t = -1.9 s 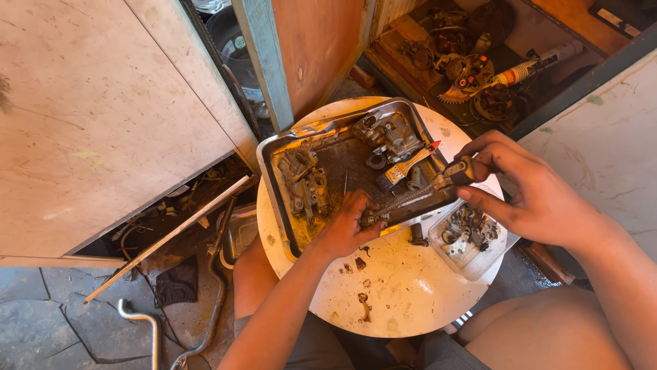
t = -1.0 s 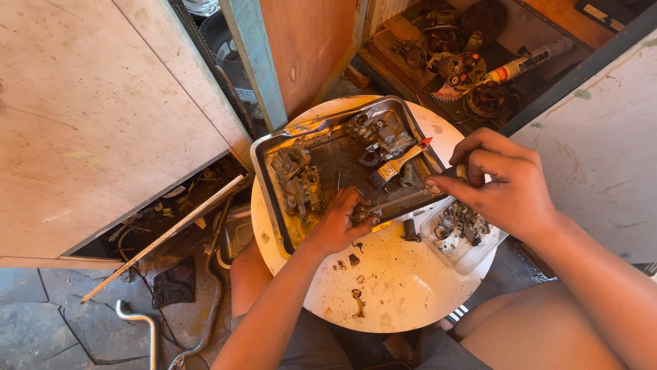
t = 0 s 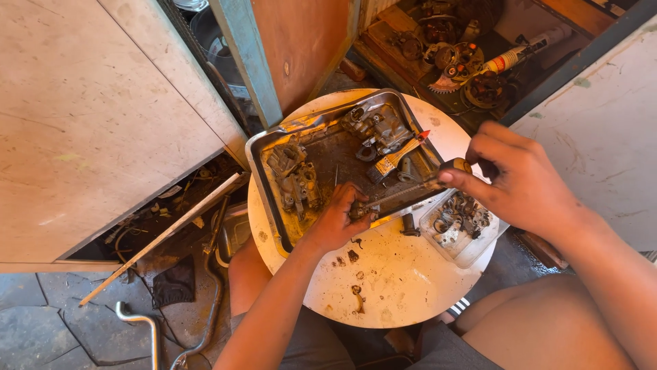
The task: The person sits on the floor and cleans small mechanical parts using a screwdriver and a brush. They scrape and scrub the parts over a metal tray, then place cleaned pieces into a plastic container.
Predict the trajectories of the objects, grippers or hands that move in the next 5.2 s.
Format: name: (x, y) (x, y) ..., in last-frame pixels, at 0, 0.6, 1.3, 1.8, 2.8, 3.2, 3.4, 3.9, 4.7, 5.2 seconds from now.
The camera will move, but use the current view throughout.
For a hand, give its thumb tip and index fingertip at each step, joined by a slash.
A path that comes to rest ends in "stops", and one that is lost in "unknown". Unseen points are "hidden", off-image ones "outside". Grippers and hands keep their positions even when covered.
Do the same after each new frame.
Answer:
right hand: (445, 177)/(475, 169) (455, 190)/(472, 178) (450, 168)/(481, 170) (462, 188)/(472, 182) (456, 194)/(479, 185) (459, 194)/(457, 160) (449, 187)/(464, 165) (448, 189)/(453, 174) (460, 197)/(455, 169) (456, 200)/(449, 167)

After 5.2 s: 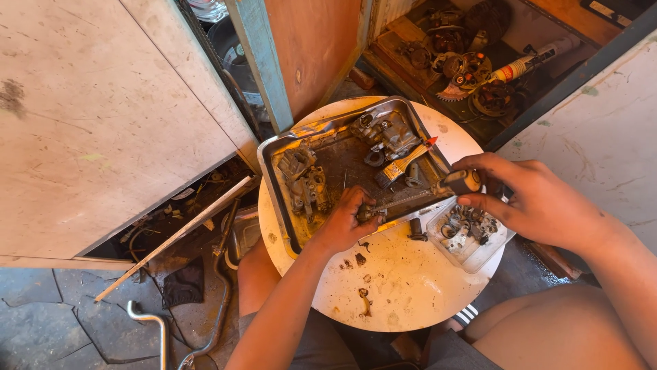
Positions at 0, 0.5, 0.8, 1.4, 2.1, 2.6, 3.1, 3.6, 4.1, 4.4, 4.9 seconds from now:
black and orange handled screwdriver: (434, 189) (433, 189) (436, 197) (434, 187) (431, 189) (421, 189) (425, 188) (417, 194) (427, 190) (424, 182) (442, 164)
small metal carburetor body: (368, 213) (368, 213) (367, 214) (368, 213) (370, 213) (370, 212) (372, 216) (380, 224) (379, 219) (380, 215) (381, 204)
left hand: (380, 218)/(372, 210) (381, 219)/(371, 211) (380, 218)/(372, 211) (380, 217)/(370, 211) (380, 218)/(379, 204) (379, 219)/(373, 208) (380, 219)/(372, 209) (385, 227)/(373, 213) (393, 228)/(368, 203) (390, 218)/(373, 198) (394, 217)/(379, 196)
right hand: (461, 202)/(455, 170) (456, 205)/(442, 168) (445, 194)/(491, 195) (455, 198)/(466, 165) (442, 199)/(432, 178) (427, 202)/(447, 182) (429, 192)/(434, 172) (427, 192)/(428, 162) (431, 185)/(430, 147) (428, 180)/(434, 153) (450, 158)/(452, 136)

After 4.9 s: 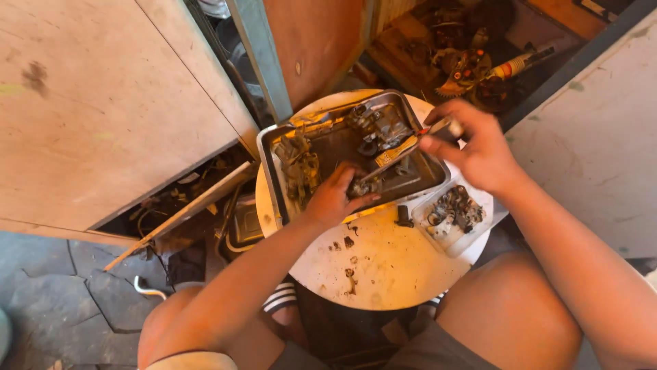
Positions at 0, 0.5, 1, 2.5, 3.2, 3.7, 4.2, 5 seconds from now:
black and orange handled screwdriver: (416, 145) (436, 151) (434, 166) hidden hidden hidden hidden hidden
small metal carburetor body: (364, 185) (372, 174) (343, 156) (380, 173) (385, 170) (381, 168) (373, 165) (366, 166)
left hand: (376, 197)/(363, 178) (380, 194)/(372, 167) (350, 184)/(345, 148) (370, 199)/(362, 167) (373, 188)/(364, 157) (365, 186)/(363, 158) (361, 184)/(357, 149) (351, 179)/(354, 158)
right hand: (423, 140)/(425, 119) (445, 148)/(463, 121) (444, 176)/(452, 163) (370, 197)/(368, 144) (385, 194)/(378, 143) (377, 186)/(371, 145) (366, 182)/(370, 140) (361, 182)/(370, 163)

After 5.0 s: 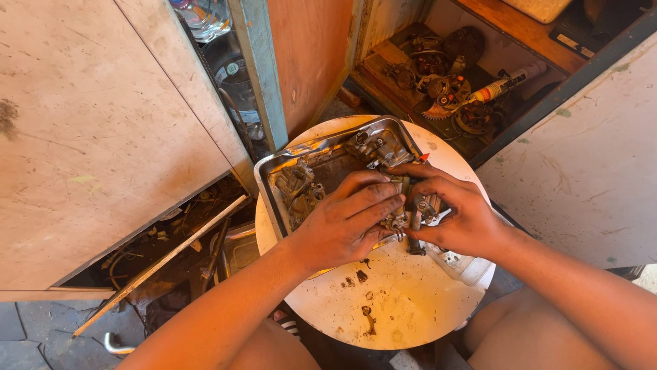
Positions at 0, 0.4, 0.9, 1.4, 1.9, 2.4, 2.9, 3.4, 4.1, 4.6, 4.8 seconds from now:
small metal carburetor body: (411, 208) (386, 193) (360, 200) (359, 201) (361, 198) (365, 209) (370, 221) (365, 225) (364, 214) (358, 206) (359, 212)
left hand: (397, 223)/(401, 201) (381, 214)/(370, 184) (361, 215)/(346, 196) (368, 212)/(352, 191) (364, 210)/(353, 187) (368, 224)/(355, 204) (365, 236)/(360, 216) (367, 239)/(359, 221) (364, 229)/(357, 210) (357, 219)/(348, 199) (357, 226)/(348, 204)
right hand: (401, 223)/(413, 204) (381, 220)/(380, 182) (391, 210)/(387, 198) (359, 224)/(366, 195) (361, 214)/(365, 192) (379, 219)/(379, 209) (371, 235)/(370, 211) (373, 235)/(372, 216) (385, 207)/(377, 185) (389, 210)/(387, 204) (392, 206)/(388, 204)

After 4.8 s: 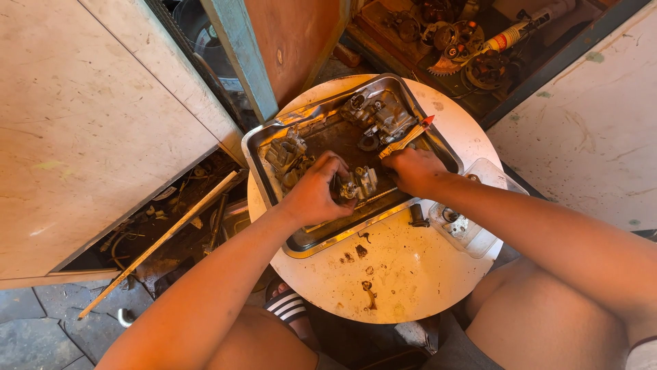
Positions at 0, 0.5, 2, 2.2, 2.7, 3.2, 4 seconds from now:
black and orange handled screwdriver: hidden hidden hidden hidden (411, 181) (434, 143) (407, 138)
small metal carburetor body: (356, 185) (360, 207) (347, 196) (348, 197) (345, 186) (349, 185) (351, 184)
left hand: (354, 201)/(343, 177) (356, 228)/(358, 193) (356, 212)/(340, 184) (355, 210)/(338, 184) (345, 201)/(340, 181) (353, 206)/(346, 183) (360, 196)/(350, 184)
right hand: (394, 176)/(390, 173) (369, 194)/(357, 195) (355, 199)/(355, 197) (355, 196)/(356, 199) (420, 183)/(412, 175) (434, 140)/(436, 127) (407, 130)/(416, 123)

